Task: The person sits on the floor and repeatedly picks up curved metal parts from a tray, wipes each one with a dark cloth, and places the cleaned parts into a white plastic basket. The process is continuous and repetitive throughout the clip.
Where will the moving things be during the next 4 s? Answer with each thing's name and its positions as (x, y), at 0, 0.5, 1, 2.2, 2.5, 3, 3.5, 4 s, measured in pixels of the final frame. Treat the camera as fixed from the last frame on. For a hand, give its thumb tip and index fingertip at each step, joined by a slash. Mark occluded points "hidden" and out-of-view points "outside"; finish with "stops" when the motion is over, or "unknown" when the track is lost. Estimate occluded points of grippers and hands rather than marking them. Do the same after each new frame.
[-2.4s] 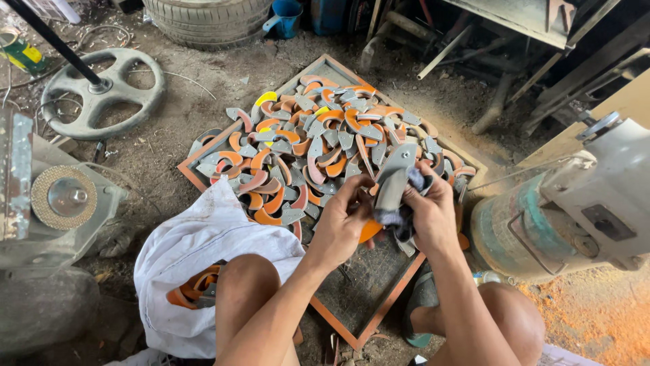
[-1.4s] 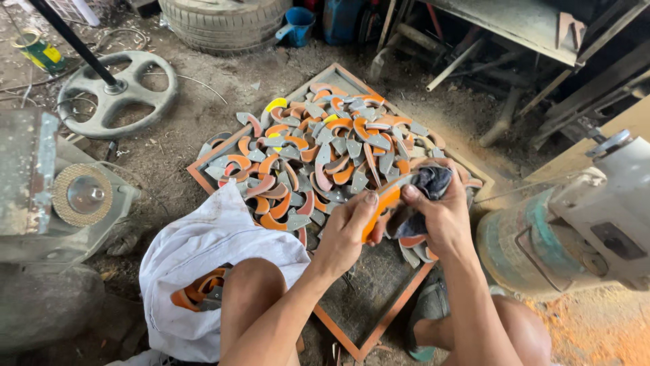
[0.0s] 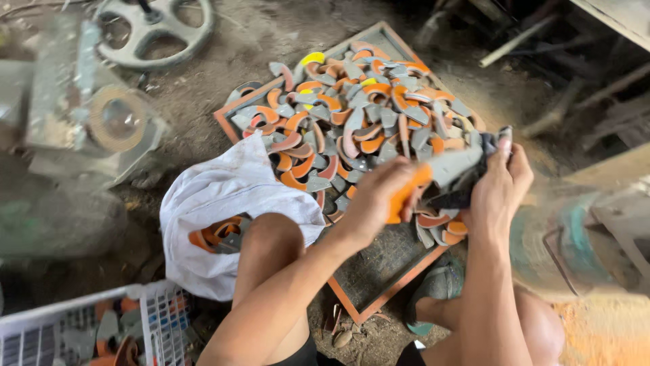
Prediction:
dark cloth: (472, 173) hidden hidden hidden hidden hidden (446, 154) (506, 148)
orange and grey curved part: (429, 175) (575, 191) outside (622, 220) (387, 207) (244, 199) hidden hidden
left hand: (408, 169)/(420, 184) (548, 212)/(559, 195) outside (604, 232)/(616, 218) unknown
right hand: (499, 134)/(479, 143) (398, 188)/(400, 189) (379, 172)/(384, 171) (384, 145)/(390, 136) (443, 146)/(444, 134) unknown

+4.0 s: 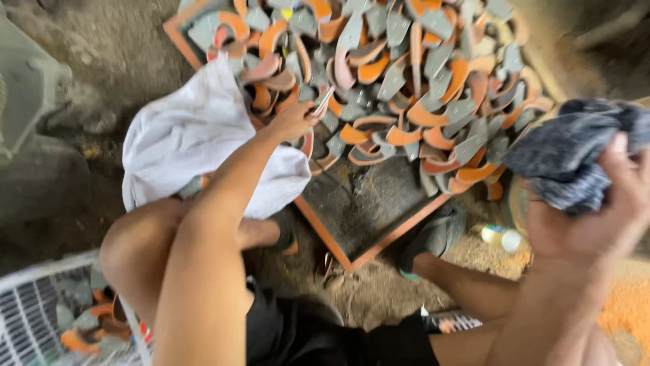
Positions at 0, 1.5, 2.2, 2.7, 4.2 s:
dark cloth: (574, 153) (450, 252) (558, 220) (483, 218) (544, 216)
orange and grey curved part: (323, 104) (392, 253) (421, 250) (410, 258) (402, 215)
left hand: (316, 121)/(315, 119) (405, 220)/(422, 225) (393, 221)/(412, 248) (416, 232)/(427, 246) (369, 185)/(425, 190)
right hand: (610, 156)/(600, 139) (414, 264)/(424, 220) outside/(577, 177) (477, 200)/(475, 191) (571, 230)/(519, 182)

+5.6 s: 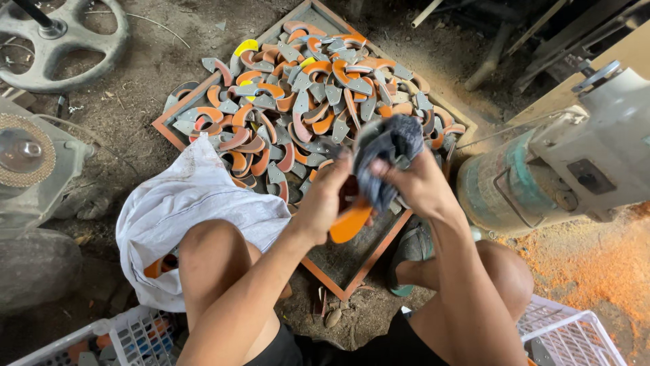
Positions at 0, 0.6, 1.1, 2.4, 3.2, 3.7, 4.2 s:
dark cloth: (388, 155) (435, 128) (443, 122) (401, 136) (338, 193) (465, 141) (502, 130)
orange and grey curved part: (359, 195) (368, 179) (350, 173) (148, 220) outside hidden hidden
left hand: (339, 160)/(369, 187) (339, 155)/(382, 174) (349, 161)/(356, 158) (130, 224)/(143, 211) (646, 362)/outside (334, 165)/(334, 169) (344, 195)/(341, 198)
right hand: (376, 160)/(378, 145) (449, 103)/(423, 107) (444, 105)/(439, 104) (411, 121)/(405, 124) (375, 155)/(375, 146) (486, 140)/(490, 131) (525, 134)/(526, 122)

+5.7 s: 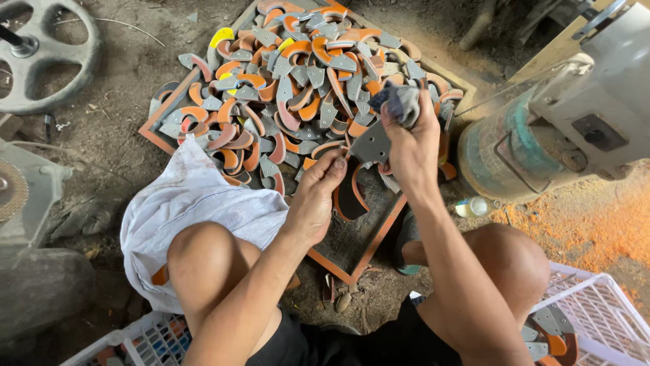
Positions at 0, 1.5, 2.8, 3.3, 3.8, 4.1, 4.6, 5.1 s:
dark cloth: (398, 103) (349, 158) (320, 184) (365, 177) (430, 111) (369, 122) (431, 123) (541, 124)
black, orange and grey curved part: (360, 166) (343, 205) (284, 132) (310, 150) (352, 216) (405, 208) hidden hidden
left hand: (337, 159)/(349, 154) (319, 162)/(346, 170) (267, 130)/(276, 138) (293, 137)/(300, 118) (338, 183)/(385, 195) (411, 208)/(405, 161) (559, 214)/(565, 187) (344, 173)/(349, 167)
right hand: (384, 106)/(388, 95) (333, 175)/(337, 140) (327, 208)/(316, 188) (362, 178)/(353, 154) (433, 102)/(414, 105) (381, 128)/(380, 137) (432, 140)/(431, 127) (576, 122)/(560, 116)

